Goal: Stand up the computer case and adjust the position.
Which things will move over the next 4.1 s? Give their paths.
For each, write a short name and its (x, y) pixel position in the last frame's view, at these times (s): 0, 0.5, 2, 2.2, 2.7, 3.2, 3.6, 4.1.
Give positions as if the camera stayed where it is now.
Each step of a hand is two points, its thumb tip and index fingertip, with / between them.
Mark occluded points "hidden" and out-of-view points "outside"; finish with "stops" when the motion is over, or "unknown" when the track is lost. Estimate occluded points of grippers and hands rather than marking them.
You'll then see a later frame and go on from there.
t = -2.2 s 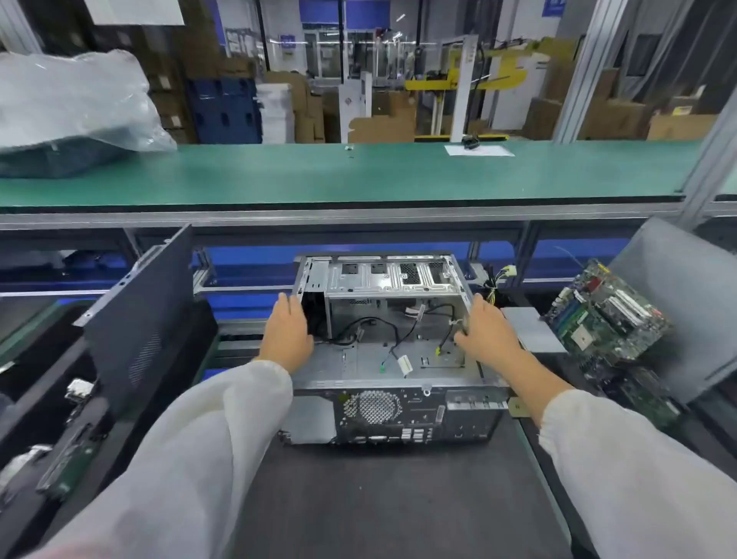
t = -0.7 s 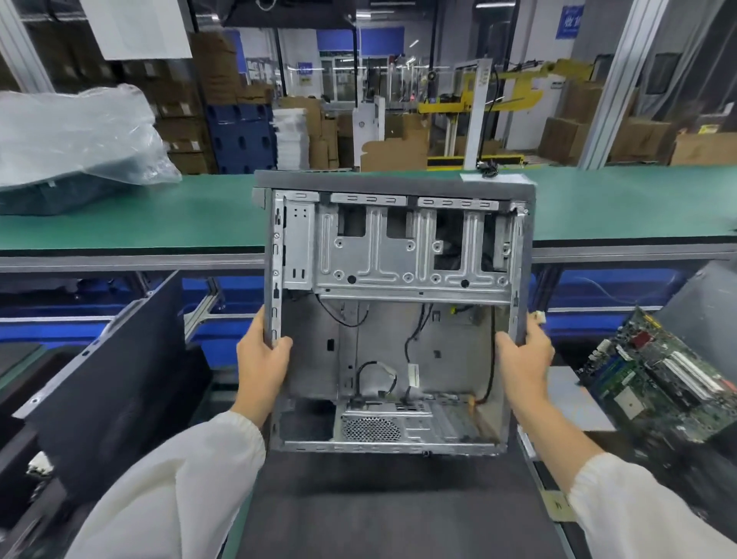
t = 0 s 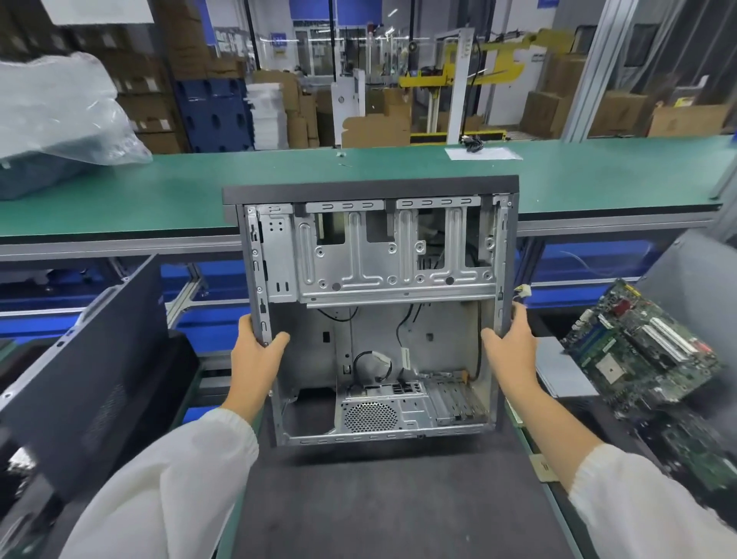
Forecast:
open black computer case: (378, 311) (378, 310) (370, 293) (371, 302) (367, 310) (365, 292) stops
left hand: (281, 334)/(272, 317) (280, 348)/(280, 335) (281, 323)/(282, 314) (280, 342)/(280, 331) (281, 386)/(278, 376) (284, 360)/(278, 352) (285, 355)/(283, 351) (294, 392)/(288, 398)
right hand: (490, 331)/(503, 301) (493, 343)/(490, 314) (453, 365)/(468, 375) (455, 382)/(467, 389) (467, 388)/(472, 380) (457, 366)/(460, 359) (457, 372)/(460, 370) (463, 391)/(465, 374)

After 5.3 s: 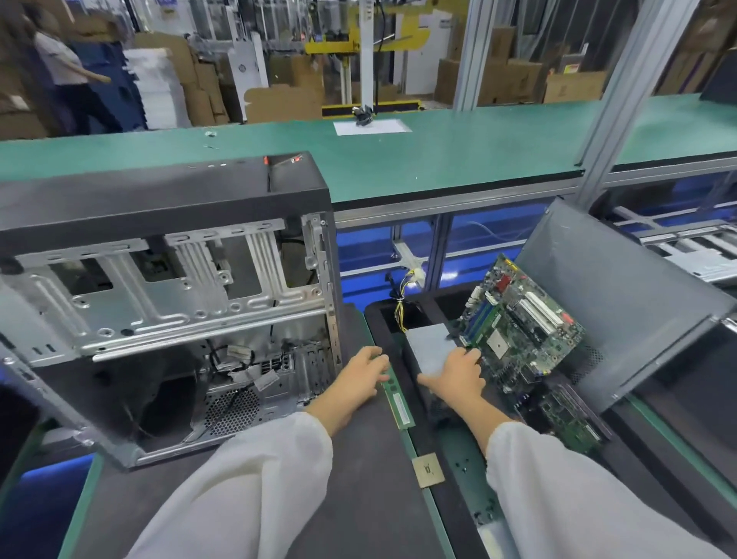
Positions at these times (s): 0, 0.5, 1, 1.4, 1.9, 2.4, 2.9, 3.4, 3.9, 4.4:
gray power supply unit: (435, 360) (462, 339) (451, 378) (446, 285) (484, 218) (522, 275) (344, 517) outside outside outside
left hand: (382, 355)/(384, 349) (383, 391)/(391, 394) (319, 458)/(330, 451) (363, 378)/(376, 382) (405, 324)/(417, 328) (411, 381)/(426, 376) (311, 557)/(342, 537) outside outside outside/(173, 551)
right hand: (415, 376)/(459, 356) (461, 332)/(499, 325) (444, 373)/(494, 375) (438, 287)/(489, 276) (477, 228)/(540, 202) (504, 306)/(607, 252) outside/(404, 527) outside outside outside/(301, 503)

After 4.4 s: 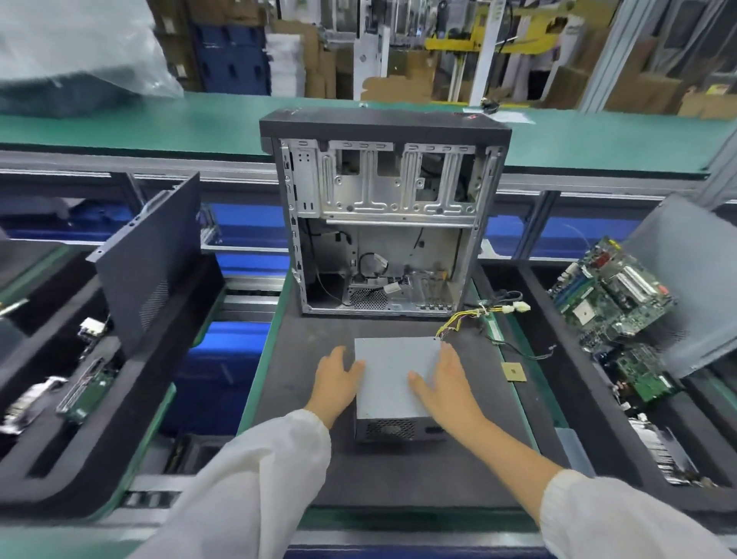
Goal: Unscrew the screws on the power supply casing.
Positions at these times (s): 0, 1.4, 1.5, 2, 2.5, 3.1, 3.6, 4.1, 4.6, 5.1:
orange and black screwdriver: hidden outside outside outside (315, 325) (386, 271) (380, 278) (373, 280) (375, 285) (377, 285)
left hand: (360, 358)/(347, 351) outside outside outside (287, 351)/(292, 331) (355, 335)/(367, 324) (360, 343)/(365, 333) (364, 343)/(367, 334) (371, 323)/(377, 330) (369, 323)/(379, 321)
right hand: (410, 371)/(434, 345) outside outside outside (311, 327)/(312, 328) (371, 255)/(393, 251) (362, 261)/(381, 252) (350, 257)/(380, 253) (377, 284)/(368, 270) (381, 267)/(372, 268)

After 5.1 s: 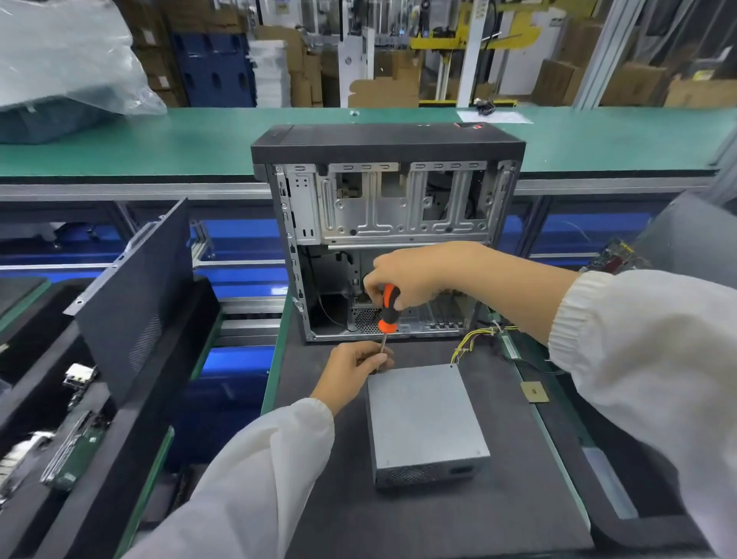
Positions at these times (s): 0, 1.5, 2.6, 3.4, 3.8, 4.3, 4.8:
left hand: (381, 356)/(392, 354) (382, 356)/(389, 357) (381, 352)/(390, 357) (381, 350)/(391, 358) (380, 353)/(389, 359) (382, 369)/(386, 364) (383, 363)/(377, 361)
right hand: (393, 301)/(383, 301) (384, 293)/(384, 288) (352, 301)/(386, 287) (348, 297)/(395, 288) (345, 299)/(387, 282) (370, 305)/(374, 299) (380, 298)/(383, 272)

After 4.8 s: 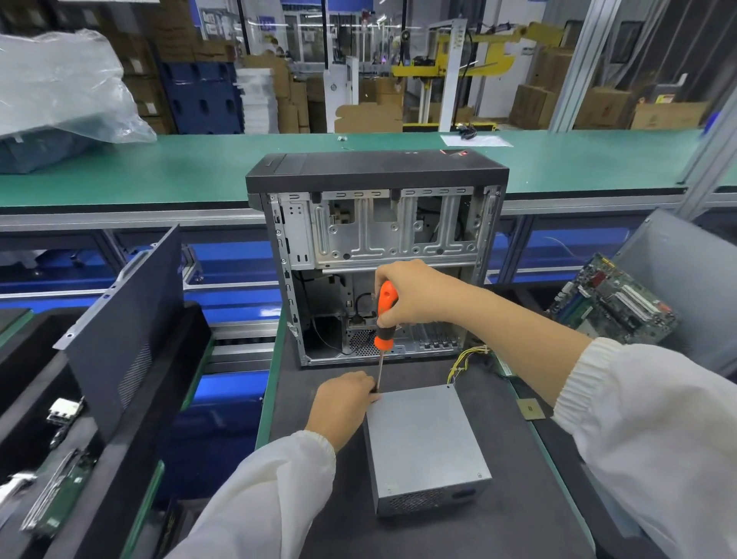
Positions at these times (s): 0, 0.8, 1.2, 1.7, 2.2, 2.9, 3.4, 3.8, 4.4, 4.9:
orange and black screwdriver: (385, 328) (387, 327) (381, 333) (379, 336) (372, 340) (379, 341) stops
left hand: (379, 385)/(373, 383) (379, 390)/(375, 379) (373, 401)/(374, 393) (372, 400)/(373, 393) (371, 398)/(373, 392) (379, 376)/(384, 375) (381, 375)/(389, 380) (381, 374)/(385, 384) (382, 367)/(388, 379) (383, 367)/(389, 381)
right hand: (377, 322)/(378, 296) (376, 314)/(385, 292) (370, 321)/(377, 299) (365, 326)/(374, 303) (366, 321)/(369, 319) (376, 338)/(368, 319) (346, 333)/(385, 317) (343, 338)/(389, 317) (383, 331)/(373, 318) (354, 341)/(394, 317)

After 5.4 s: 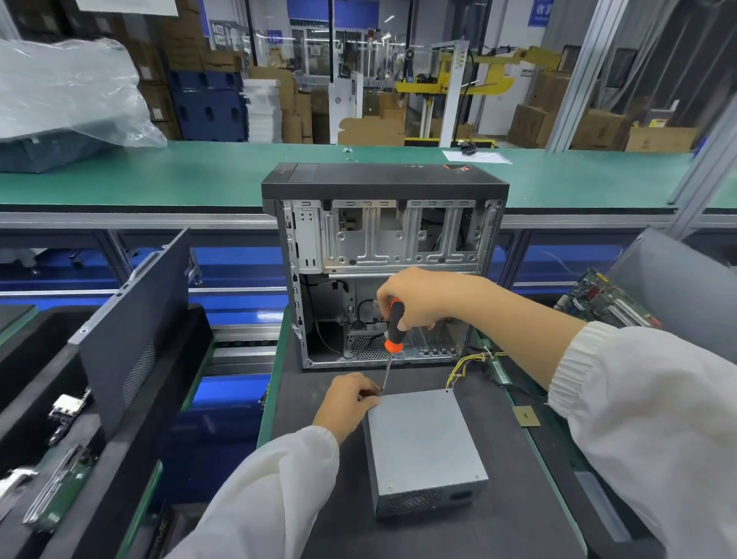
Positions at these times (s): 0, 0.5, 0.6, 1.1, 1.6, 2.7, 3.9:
orange and black screwdriver: (395, 335) (414, 342) (415, 348) (414, 406) (411, 424) (405, 439) (399, 434)
left hand: (375, 394)/(379, 388) (364, 377)/(359, 389) (359, 390)/(359, 400) (381, 461)/(366, 477) (387, 473)/(373, 491) (410, 472)/(408, 468) (405, 463)/(409, 464)
right hand: (406, 319)/(390, 317) (410, 334)/(409, 321) (409, 343)/(410, 329) (403, 384)/(425, 384) (399, 404)/(421, 400) (371, 417)/(420, 401) (395, 426)/(391, 423)

